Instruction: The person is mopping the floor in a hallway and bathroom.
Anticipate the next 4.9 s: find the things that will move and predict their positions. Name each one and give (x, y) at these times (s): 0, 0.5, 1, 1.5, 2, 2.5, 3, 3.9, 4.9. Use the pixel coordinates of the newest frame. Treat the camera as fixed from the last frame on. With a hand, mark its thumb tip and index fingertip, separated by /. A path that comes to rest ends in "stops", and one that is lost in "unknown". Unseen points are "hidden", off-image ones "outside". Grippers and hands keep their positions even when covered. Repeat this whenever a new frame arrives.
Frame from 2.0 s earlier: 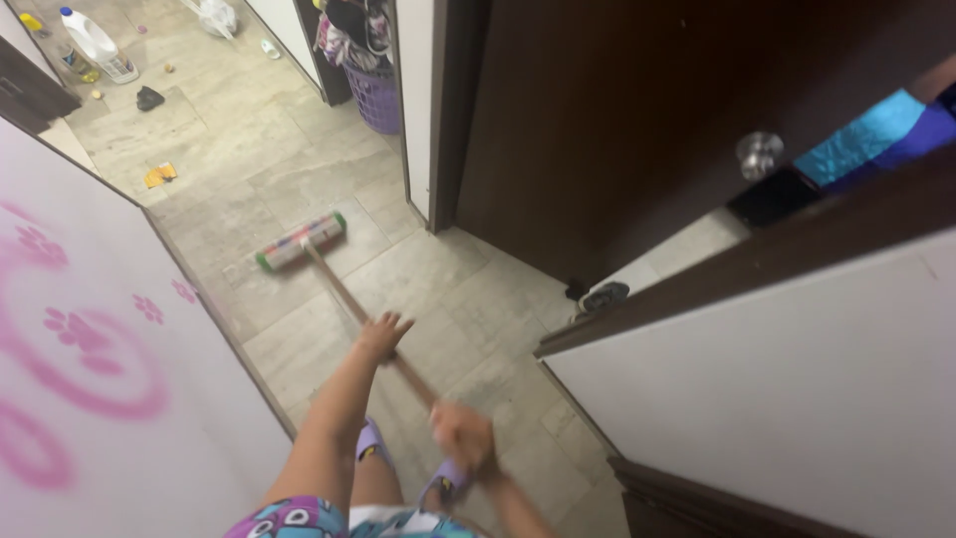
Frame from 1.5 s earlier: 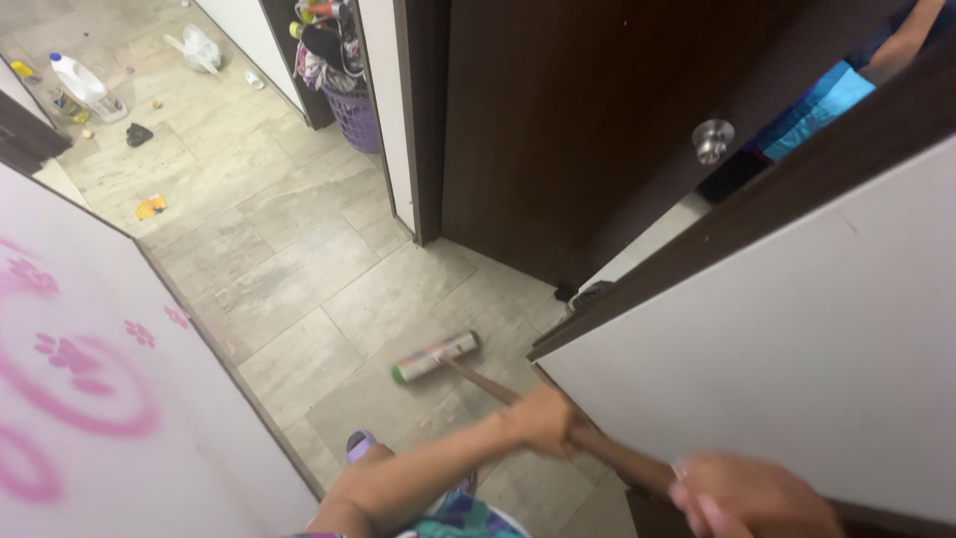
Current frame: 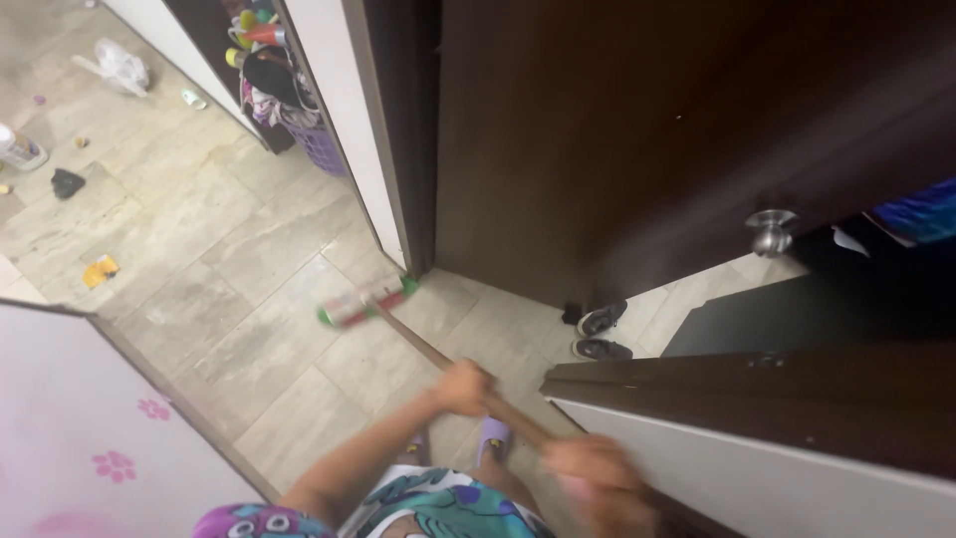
broom with wooden handle: (423, 347) (396, 342) (473, 366) (385, 310) (445, 363) (298, 359) (215, 304) (186, 410) (191, 394)
left hand: (491, 406)/(490, 395) (451, 379)/(449, 376) (542, 401)/(546, 391) (438, 342)/(435, 334) (527, 359)/(524, 353) (393, 369)/(384, 372) (327, 327)/(318, 323) (308, 384)/(301, 387) (299, 401)/(288, 405)
right hand: (586, 483)/(574, 472) (521, 444)/(535, 447) (690, 468)/(700, 464) (506, 380)/(515, 387) (658, 358)/(663, 358) (406, 442)/(430, 443) (344, 380)/(340, 380) (264, 473)/(293, 481) (260, 497)/(272, 504)

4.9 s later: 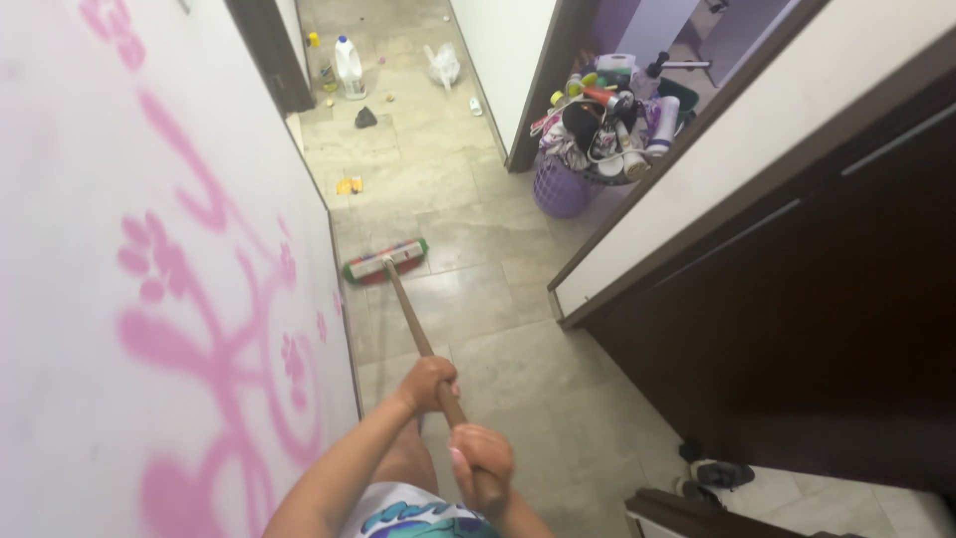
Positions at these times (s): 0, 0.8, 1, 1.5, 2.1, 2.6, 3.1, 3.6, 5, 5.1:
broom with wooden handle: (415, 329) (391, 270) (379, 254) (408, 166) (499, 246) (518, 202) (543, 244) (521, 138) (515, 20) (513, 22)
crumpled white plastic bag: (442, 66) (442, 66) (442, 66) (442, 66) (442, 66) (442, 66) (442, 66) (442, 66) (466, 24) (464, 26)
small white bottle: (475, 106) (475, 106) (475, 106) (475, 106) (475, 106) (475, 106) (475, 106) (475, 106) (483, 35) (481, 32)
left hand: (455, 386)/(447, 383) (457, 353)/(439, 350) (424, 341)/(413, 336) (451, 255)/(449, 242) (514, 332)/(513, 323) (535, 275)/(531, 266) (567, 321)/(553, 318) (542, 202)/(534, 201) (535, 80)/(535, 78) (530, 74)/(532, 73)
right hand: (454, 448)/(460, 461) (446, 373)/(449, 381) (404, 352)/(405, 345) (431, 247)/(442, 265) (550, 336)/(551, 342) (573, 278)/(581, 284) (581, 343)/(595, 344) (566, 174)/(573, 185) (559, 33)/(560, 36) (551, 34)/(552, 36)

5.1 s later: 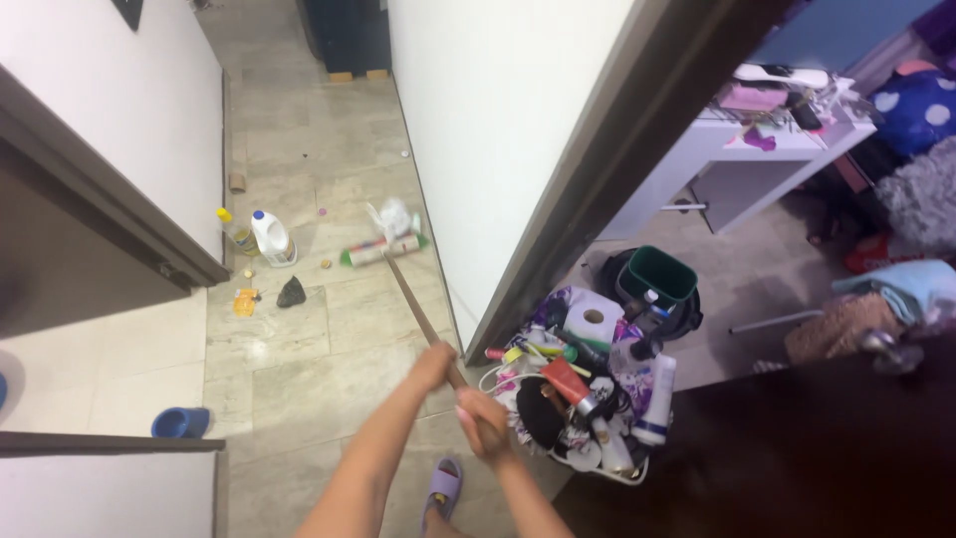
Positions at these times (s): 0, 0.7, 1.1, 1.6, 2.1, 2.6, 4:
broom with wooden handle: (420, 318) (399, 397) (313, 352) (252, 371) (142, 450) (184, 376) (165, 182)
white jug with blue cap: (273, 238) (273, 238) (273, 238) (273, 238) (273, 238) (149, 254) (112, 73)
oil bottle with yellow cap: (239, 233) (239, 233) (239, 233) (239, 233) (239, 233) (119, 263) (91, 84)
crumpled white plastic bag: (391, 218) (380, 172) stops
crumpled black scrap: (291, 293) (291, 293) (221, 268) (137, 272) (137, 272) hidden (87, 61)
orange wrapper: (245, 302) (245, 302) (245, 302) (245, 302) (245, 302) (121, 290) (95, 105)
small white bottle: (415, 224) (415, 167) stops
left hand: (455, 360)/(458, 356) (488, 463)/(474, 460) (371, 418)/(370, 412) (346, 455)/(350, 442) (250, 527)/(243, 516) (239, 438)/(231, 434) (210, 253)/(215, 254)
right hand: (459, 407)/(461, 409) (522, 524)/(544, 520) (349, 465)/(361, 477) (311, 537)/(322, 533) outside (126, 519)/(135, 531) (131, 258)/(142, 266)

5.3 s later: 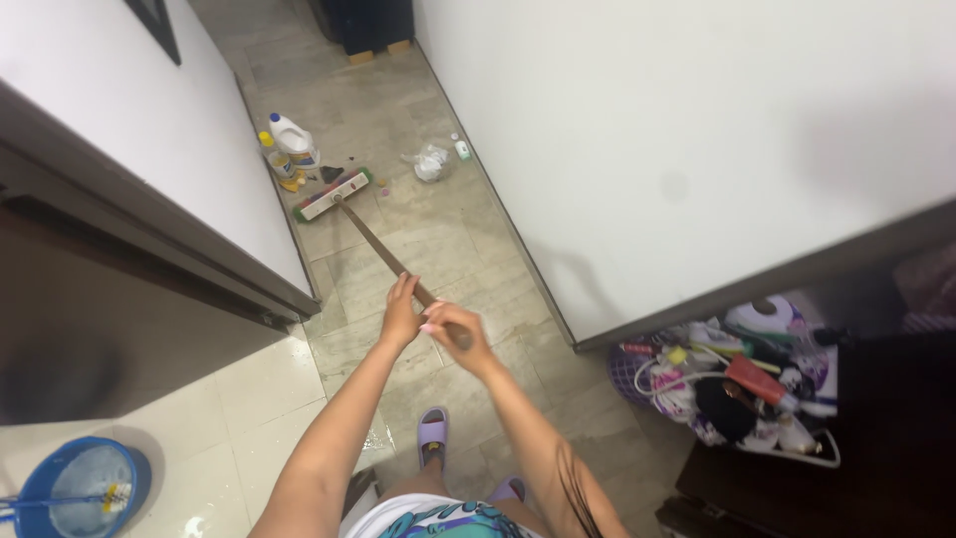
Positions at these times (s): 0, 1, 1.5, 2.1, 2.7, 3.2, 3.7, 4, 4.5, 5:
broom with wooden handle: (385, 256) (509, 342) (488, 232) (519, 207) (521, 135) (518, 126) (514, 85) (476, 40) outside outside
crumpled white plastic bag: (429, 163) (429, 163) (429, 163) (429, 163) (479, 62) (459, 31) (377, 134) (377, 134) (377, 134) outside
small white bottle: (462, 149) (462, 149) (462, 149) (462, 149) (462, 149) (462, 149) (462, 149) outside outside outside
left hand: (430, 311)/(417, 275) (542, 394)/(532, 386) (532, 279)/(530, 270) (580, 260)/(573, 256) (541, 191)/(538, 189) (539, 188)/(532, 183) (560, 149)/(549, 155) (522, 102)/(516, 109) (501, 44)/(500, 48) (456, 20)/(456, 20)
right hand: (424, 331)/(431, 331) (588, 464)/(602, 474) (624, 315)/(621, 309) (677, 287)/(677, 290) (624, 160)/(636, 176) (651, 138)/(655, 147) (636, 64)/(656, 81) outside/(593, 17) outside outside

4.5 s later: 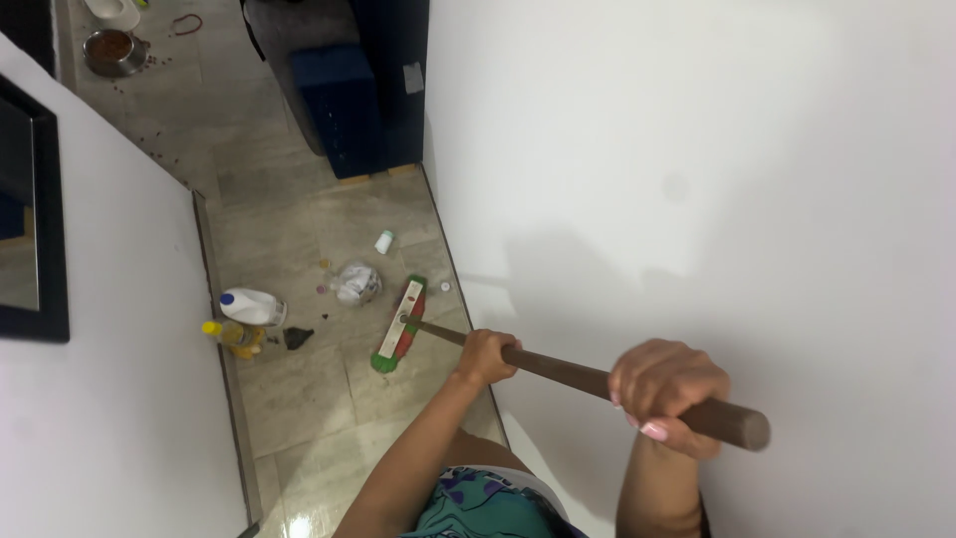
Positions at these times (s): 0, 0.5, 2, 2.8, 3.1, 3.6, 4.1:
broom with wooden handle: (453, 336) (402, 256) (344, 133) (418, 99) (415, 104) outside outside
crumpled white plastic bag: (357, 284) (333, 229) (290, 246) stops
left hand: (517, 347)/(515, 349) (458, 278)/(459, 274) (384, 178)/(380, 177) (459, 146)/(454, 137) (430, 165)/(424, 167) (404, 49)/(408, 45) (411, 11)/outside
right hand: (653, 420)/(672, 424) (531, 242)/(560, 250) (309, 20)/(361, 16) (388, 15)/(428, 6) outside outside outside

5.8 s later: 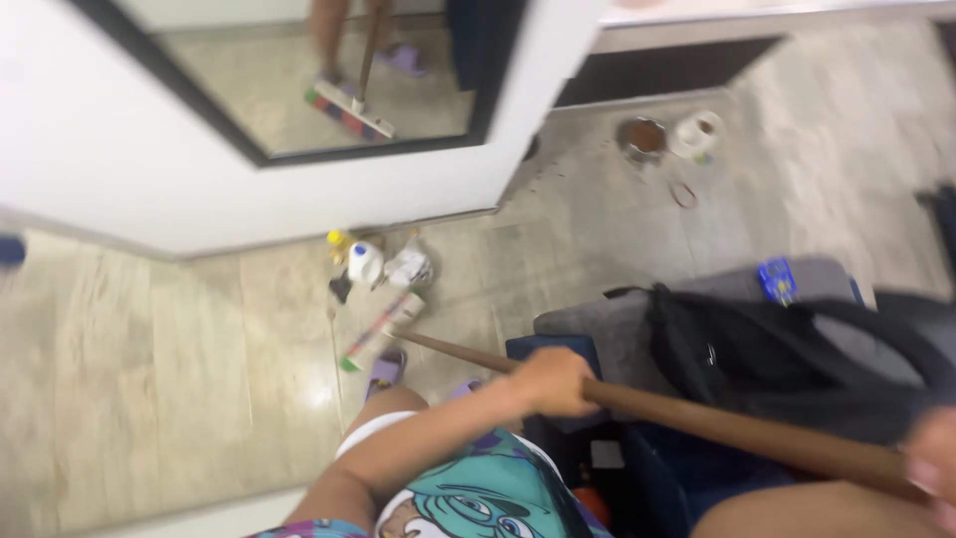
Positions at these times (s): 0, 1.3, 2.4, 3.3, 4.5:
broom with wooden handle: (485, 360) (268, 190) (501, 164) (609, 163) (216, 221)
white jug with blue cap: (364, 262) (291, 220) (477, 177) (631, 148) (441, 82)
oil bottle with yellow cap: (342, 245) (287, 198) (475, 154) (625, 124) (433, 57)
crumpled white plastic bag: (409, 267) (409, 267) (479, 97) hidden (413, 138)
left hand: (592, 405)/(586, 392) (373, 219)/(364, 227) (564, 217)/(549, 226) (613, 227)/(606, 231) (312, 264)/(312, 257)

